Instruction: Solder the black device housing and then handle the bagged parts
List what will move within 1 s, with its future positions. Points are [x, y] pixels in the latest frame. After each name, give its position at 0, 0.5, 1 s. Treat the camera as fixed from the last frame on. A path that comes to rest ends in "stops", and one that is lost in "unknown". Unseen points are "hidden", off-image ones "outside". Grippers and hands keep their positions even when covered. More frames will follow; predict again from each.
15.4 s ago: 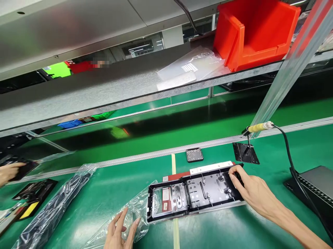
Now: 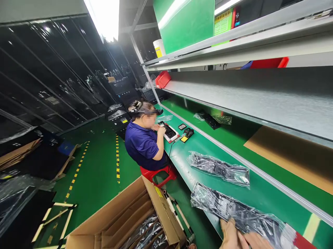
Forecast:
bagged black part: [220, 169] [220, 168] [222, 178]

